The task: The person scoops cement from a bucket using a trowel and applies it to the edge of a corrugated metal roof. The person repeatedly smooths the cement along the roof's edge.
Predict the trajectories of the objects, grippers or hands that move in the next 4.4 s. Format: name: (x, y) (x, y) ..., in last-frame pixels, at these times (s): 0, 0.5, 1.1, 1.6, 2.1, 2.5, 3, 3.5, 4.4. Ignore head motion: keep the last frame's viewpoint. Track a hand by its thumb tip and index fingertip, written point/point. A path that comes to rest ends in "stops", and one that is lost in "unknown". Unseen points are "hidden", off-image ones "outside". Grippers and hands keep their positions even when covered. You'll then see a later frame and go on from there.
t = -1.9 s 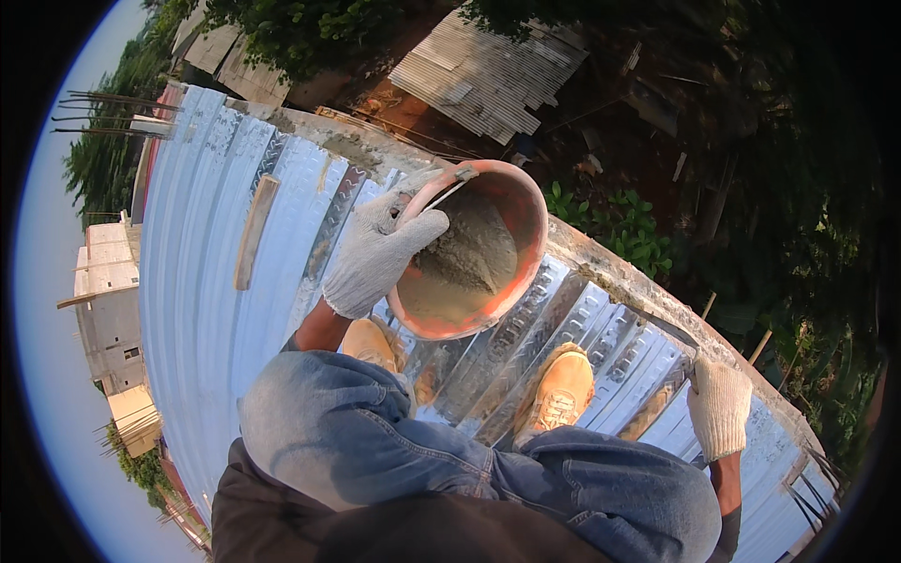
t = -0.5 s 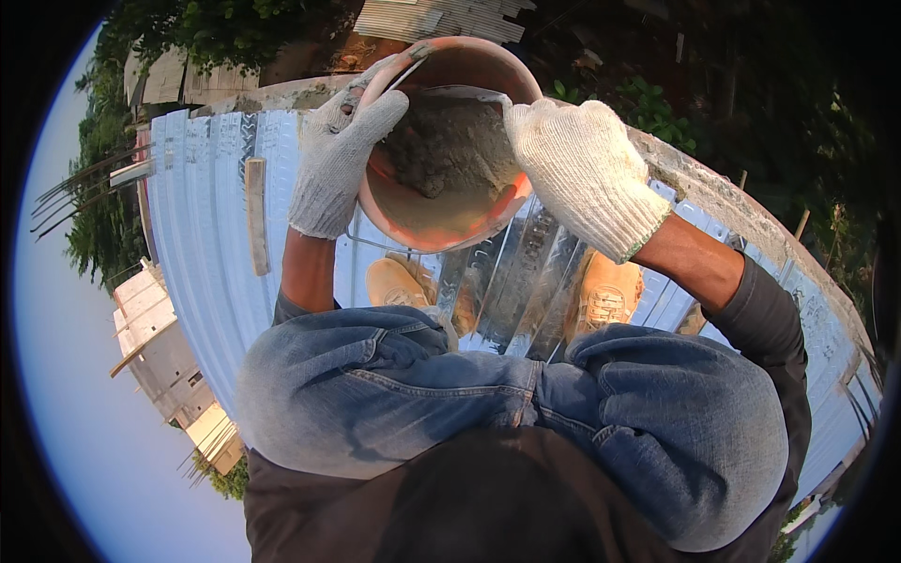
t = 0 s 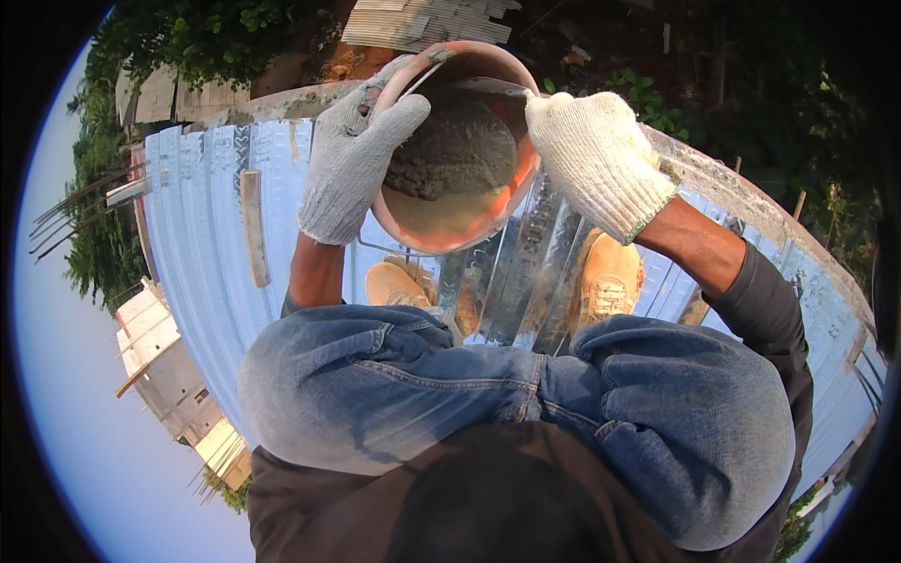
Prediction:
orange cement bucket: (453, 148) (454, 151) (451, 145) (461, 154) (469, 157) (454, 148) stops
metal trowel: (490, 89) (516, 162) (482, 169) (492, 181) (490, 183) (509, 216) (674, 152) (658, 167) (657, 157)
left hand: (422, 102)/(413, 68) (432, 110)/(420, 73) (406, 98)/(399, 74) (431, 120)/(422, 91) (449, 127)/(434, 84) (405, 108)/(391, 78) (392, 106)/(383, 75) stops
right hand: (549, 154)/(546, 131) (571, 204)/(592, 195) (560, 183)/(557, 168) (562, 205)/(573, 191) (556, 217)/(566, 200) (581, 252)/(595, 234) (710, 205)/(719, 197) (709, 248)/(705, 219) (716, 215)/(711, 190)

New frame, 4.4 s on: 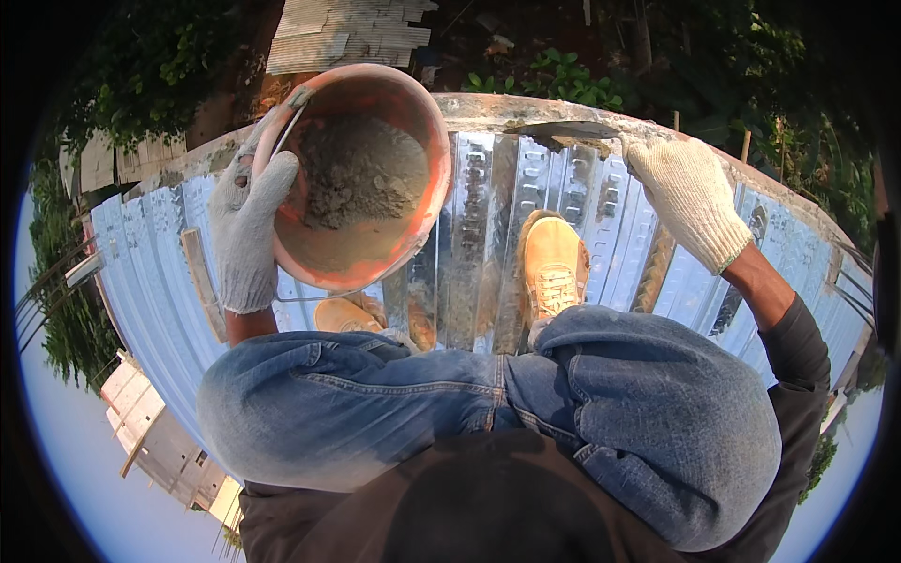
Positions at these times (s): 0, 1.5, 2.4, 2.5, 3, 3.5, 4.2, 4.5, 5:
metal trowel: (577, 131) (605, 129) (380, 209) (382, 213) (537, 150) (607, 154) (603, 131) (580, 144) (594, 145)
left hand: (285, 152)/(275, 119) (315, 149)/(299, 110) (314, 138)/(301, 104) (303, 137)/(288, 103) (281, 145)/(272, 114) (267, 138)/(262, 114) (281, 137)/(272, 107) (283, 134)/(274, 106) (274, 141)/(269, 114)
right hand: (652, 177)/(642, 153) (668, 199)/(666, 173) (455, 240)/(457, 218) (460, 242)/(462, 217) (613, 212)/(619, 189) (666, 216)/(651, 184) (661, 188)/(649, 170) (646, 211)/(635, 182) (676, 187)/(661, 163)

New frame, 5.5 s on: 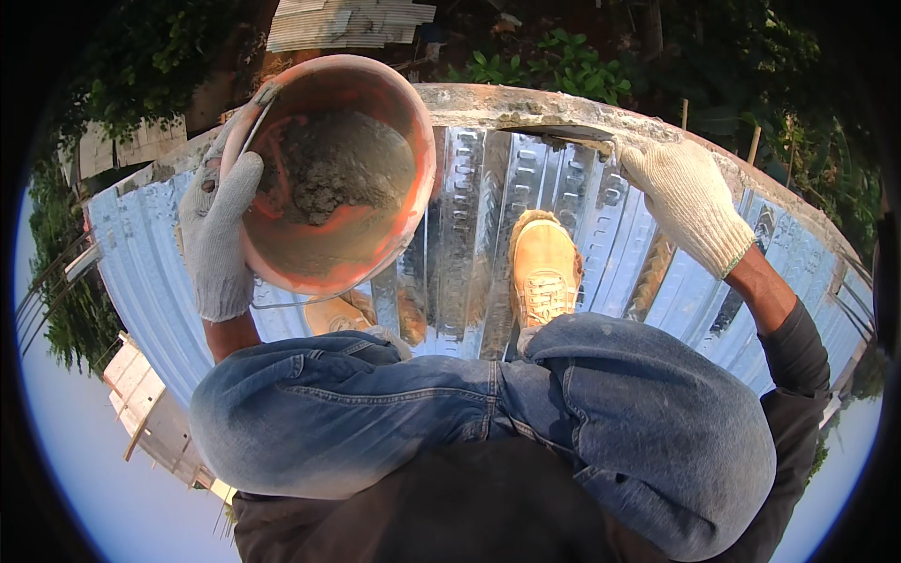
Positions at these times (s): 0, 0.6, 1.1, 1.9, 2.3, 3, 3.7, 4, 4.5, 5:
metal trowel: (569, 135) (607, 169) (660, 187) (637, 148) (600, 150) (603, 145) (603, 116) (597, 114) (582, 143) (590, 121)
right hand: (655, 175)/(637, 156) (667, 243)/(665, 227) (678, 271)/(685, 258) (690, 228)/(690, 202) (675, 215)/(657, 175) (670, 211)/(656, 179) (666, 174)/(656, 158) (661, 169)/(656, 155) (666, 205)/(640, 163) (669, 187)/(645, 149)

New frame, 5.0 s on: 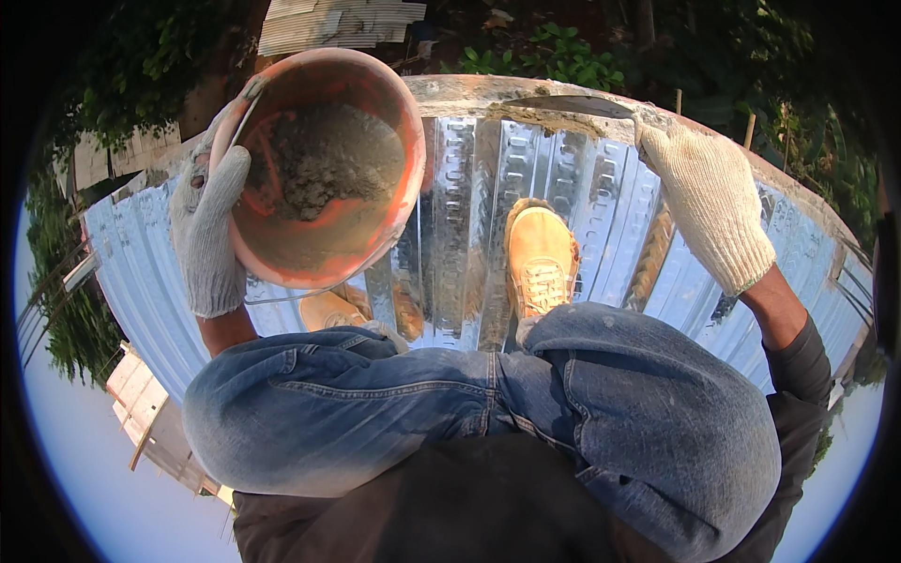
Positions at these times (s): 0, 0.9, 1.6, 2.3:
metal trowel: (584, 106) (554, 120) (587, 122) (618, 137)
right hand: (667, 170)/(641, 132) (644, 175)/(622, 148) (663, 166)/(651, 146) (677, 199)/(677, 188)

